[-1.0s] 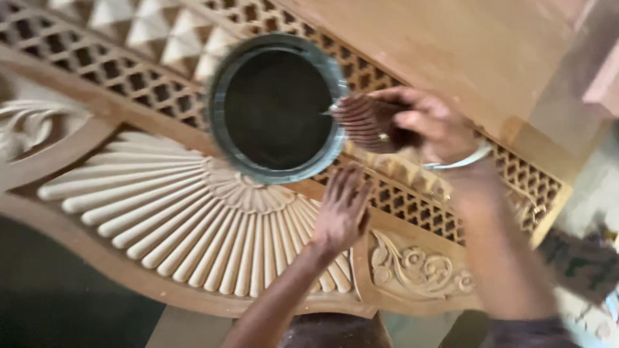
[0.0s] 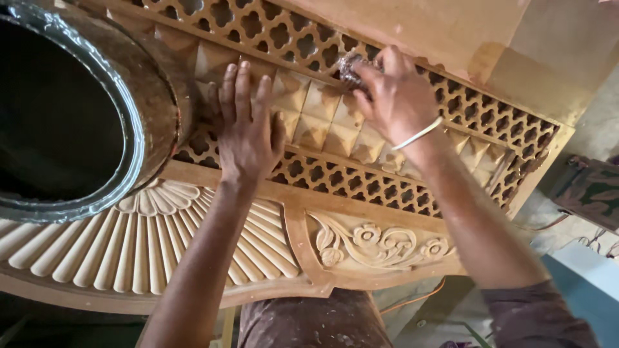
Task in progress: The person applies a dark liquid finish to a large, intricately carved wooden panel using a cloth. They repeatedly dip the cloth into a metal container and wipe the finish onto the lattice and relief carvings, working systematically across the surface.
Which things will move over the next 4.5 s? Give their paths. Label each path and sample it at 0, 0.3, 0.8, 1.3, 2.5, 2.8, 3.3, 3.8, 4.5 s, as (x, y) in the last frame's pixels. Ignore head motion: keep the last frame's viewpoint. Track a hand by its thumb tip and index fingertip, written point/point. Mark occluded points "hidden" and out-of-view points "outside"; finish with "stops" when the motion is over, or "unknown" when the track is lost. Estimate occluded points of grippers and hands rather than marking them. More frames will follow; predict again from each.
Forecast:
dark brown striped cloth: (356, 71) (350, 62) (347, 60) (316, 41) (338, 47) (357, 61) (332, 74) (415, 111) (407, 73)
left hand: (277, 108)/(267, 75) (280, 108)/(260, 68) (282, 105)/(254, 59) (276, 107)/(249, 60) (274, 107)/(248, 64) (275, 107)/(247, 64) (272, 105)/(248, 64) (269, 104)/(248, 59) (265, 103)/(243, 60)
right hand: (363, 97)/(368, 72) (350, 79)/(353, 53) (340, 71)/(336, 43) (325, 61)/(323, 32) (334, 45)/(341, 37) (346, 54)/(344, 33) (319, 84)/(326, 58) (406, 111)/(415, 93) (411, 80)/(417, 52)

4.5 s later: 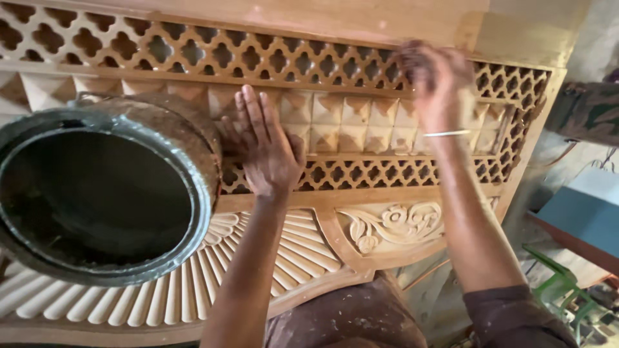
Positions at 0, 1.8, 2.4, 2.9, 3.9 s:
dark brown striped cloth: (414, 64) hidden (609, 53) outside (546, 158)
left hand: (286, 127)/(259, 93) (317, 126)/(278, 97) (322, 113)/(299, 79) (339, 109)/(311, 80) (354, 103)/(338, 70)

